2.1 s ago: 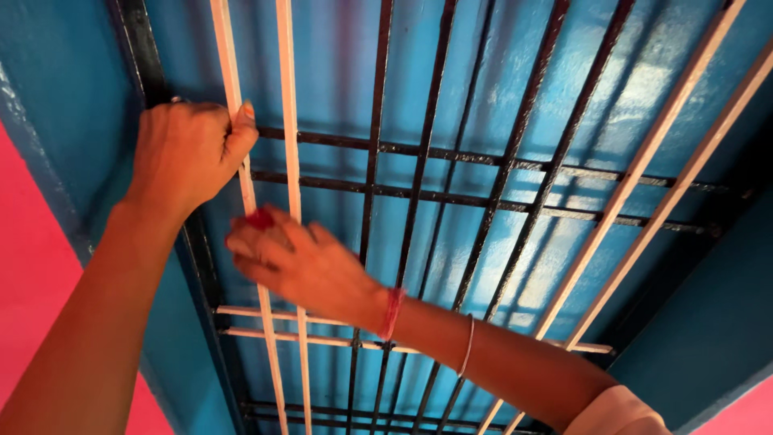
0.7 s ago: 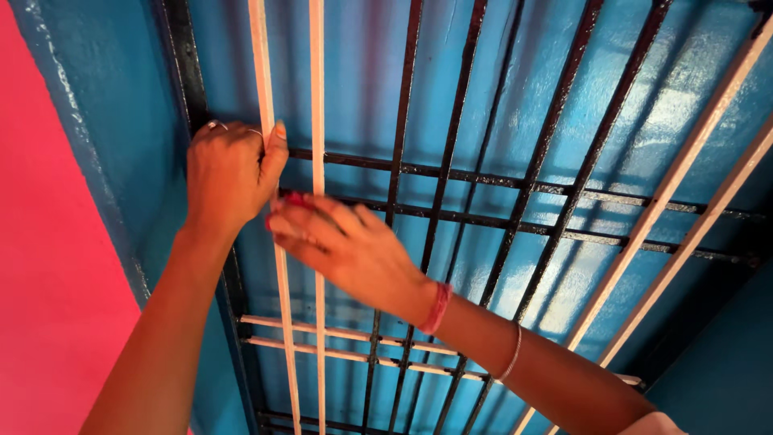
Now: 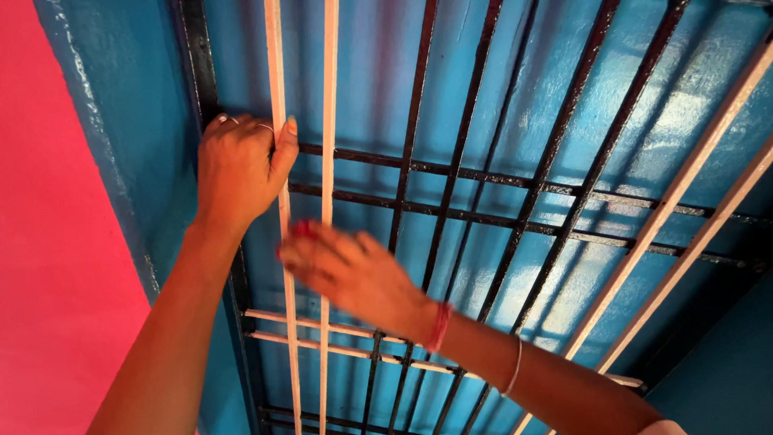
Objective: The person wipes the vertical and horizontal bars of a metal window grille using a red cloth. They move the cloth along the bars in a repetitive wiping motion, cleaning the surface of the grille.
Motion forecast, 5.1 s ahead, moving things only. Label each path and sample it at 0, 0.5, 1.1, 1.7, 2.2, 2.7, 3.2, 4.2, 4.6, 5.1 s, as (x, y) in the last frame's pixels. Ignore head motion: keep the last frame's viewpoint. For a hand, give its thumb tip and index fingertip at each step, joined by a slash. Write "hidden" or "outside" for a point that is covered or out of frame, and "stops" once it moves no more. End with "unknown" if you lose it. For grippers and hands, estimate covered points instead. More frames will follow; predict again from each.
red patterned cloth: (300, 232) (298, 206) (275, 231) (272, 230) (276, 225) (272, 226) (279, 278) (276, 265) (275, 258) (280, 267)
left hand: (293, 123)/(273, 153) (292, 124)/(273, 154) (296, 127)/(273, 158) (299, 125)/(278, 155) (306, 134)/(280, 158) (300, 125)/(277, 157) (308, 128)/(279, 160) (301, 131)/(277, 157) (309, 135)/(278, 161) (304, 137)/(279, 156)
right hand: (328, 276)/(288, 265) (325, 256)/(285, 237) (300, 285)/(272, 273) (295, 274)/(271, 264) (290, 268)/(268, 259) (288, 267)/(269, 261) (291, 314)/(274, 312) (293, 263)/(277, 260) (301, 293)/(283, 291) (305, 296)/(290, 294)

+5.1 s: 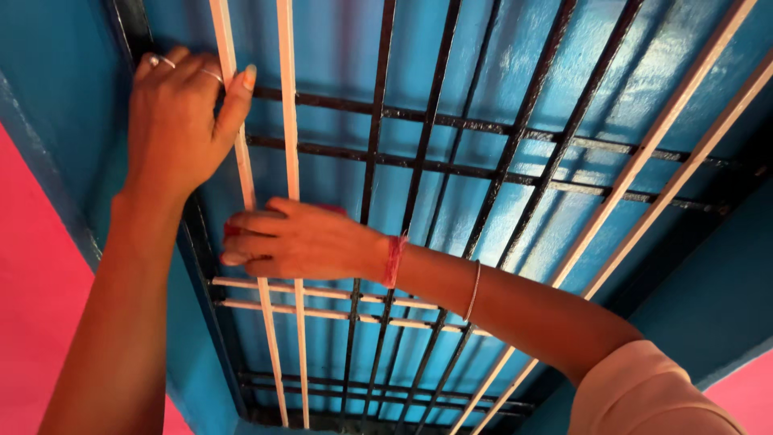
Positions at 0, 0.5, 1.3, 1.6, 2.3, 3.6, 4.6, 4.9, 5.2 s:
red patterned cloth: (234, 230) (232, 238) (253, 156) (262, 178) (258, 166) (266, 148) (234, 166) (249, 228) (245, 184)
left hand: (245, 78)/(220, 103) (242, 82)/(219, 107) (231, 74)/(217, 93) (236, 71)/(216, 97) (240, 66)/(217, 92) (249, 67)/(222, 98) (217, 43)/(231, 94) (228, 48)/(239, 112) (226, 47)/(237, 105)
right hand: (266, 259)/(249, 258) (269, 267)/(243, 269) (286, 205)/(254, 193) (290, 221)/(249, 208) (283, 210)/(255, 203) (293, 195)/(262, 172) (255, 226)/(221, 208) (268, 271)/(249, 262) (267, 234)/(236, 221)

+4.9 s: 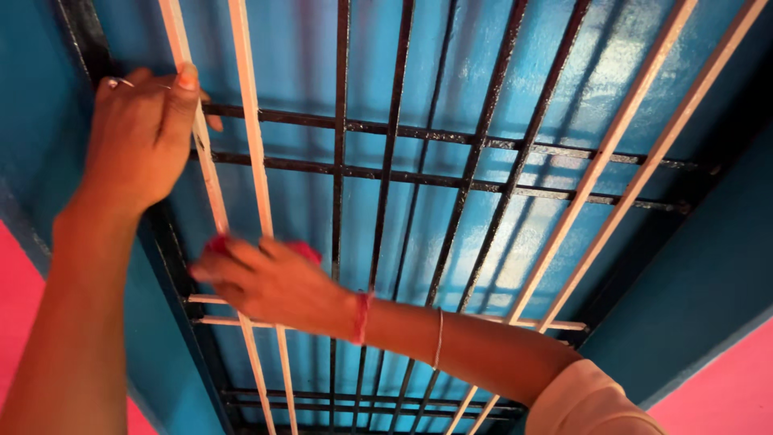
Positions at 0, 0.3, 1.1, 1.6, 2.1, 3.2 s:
red patterned cloth: (220, 247) (213, 205) (241, 290) (220, 244) (244, 211) (238, 244)
left hand: (188, 75)/(205, 133) (186, 74)/(203, 127) (172, 69)/(192, 122) (187, 71)/(199, 121) (182, 67)/(196, 118) (175, 72)/(190, 128)
right hand: (240, 289)/(221, 281) (237, 253)/(204, 241) (245, 327)/(217, 313) (248, 267)/(222, 242) (231, 247)/(216, 216) (232, 188)/(235, 204)

